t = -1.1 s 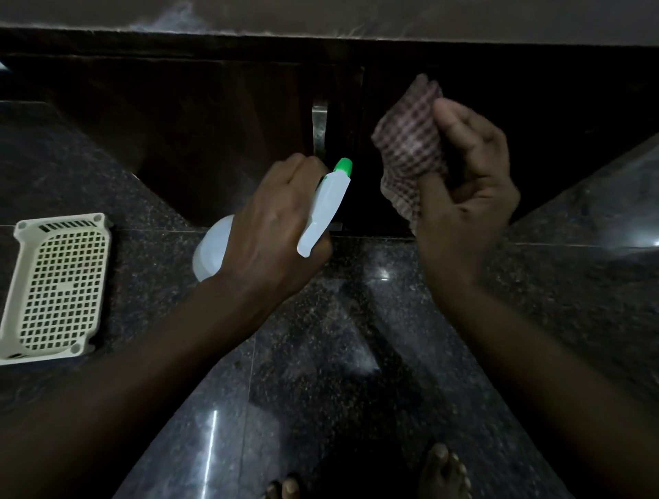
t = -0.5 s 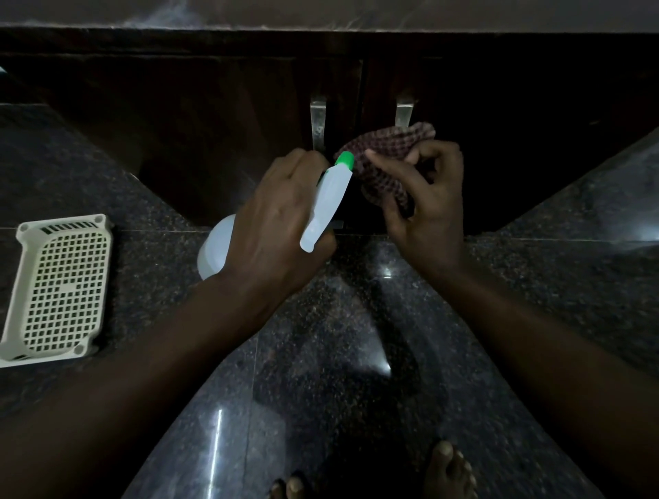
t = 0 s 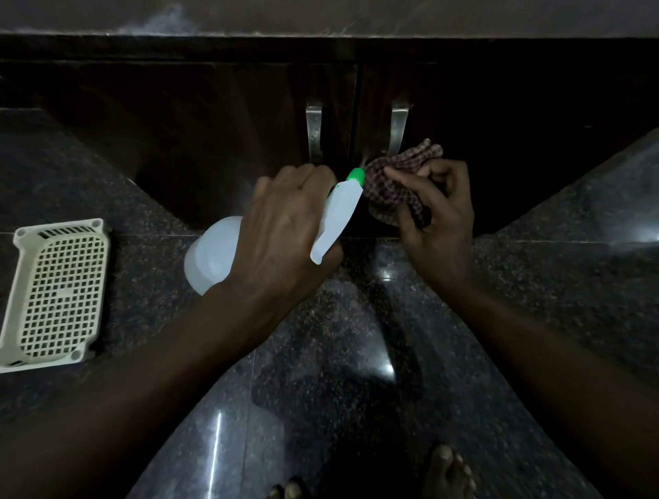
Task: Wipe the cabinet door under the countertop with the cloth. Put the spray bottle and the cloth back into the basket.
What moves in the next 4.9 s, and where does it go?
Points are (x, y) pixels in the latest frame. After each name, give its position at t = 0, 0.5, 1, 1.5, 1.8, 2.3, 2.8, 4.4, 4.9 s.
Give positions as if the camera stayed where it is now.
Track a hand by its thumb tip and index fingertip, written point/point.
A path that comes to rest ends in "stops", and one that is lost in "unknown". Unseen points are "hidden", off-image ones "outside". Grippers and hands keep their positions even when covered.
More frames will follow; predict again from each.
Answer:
white spray bottle with green nozzle: (273, 235) (278, 242) (257, 237) (241, 238) (215, 227) (185, 216) (192, 189) outside outside
red checkered cloth: (397, 180) (373, 130) (368, 131) (333, 135) (317, 96) (318, 117) (342, 167) (76, 260) (48, 254)
left hand: (326, 227)/(329, 206) (327, 230)/(328, 208) (305, 223)/(305, 207) (285, 221)/(287, 205) (260, 208)/(256, 192) (238, 185)/(239, 172) (226, 172)/(234, 153) outside outside
right hand: (407, 197)/(399, 165) (385, 159)/(386, 116) (389, 148)/(381, 115) (356, 157)/(345, 118) (348, 106)/(339, 66) (342, 123)/(325, 84) (363, 160)/(361, 114) (75, 257)/(67, 256) (50, 256)/(51, 249)

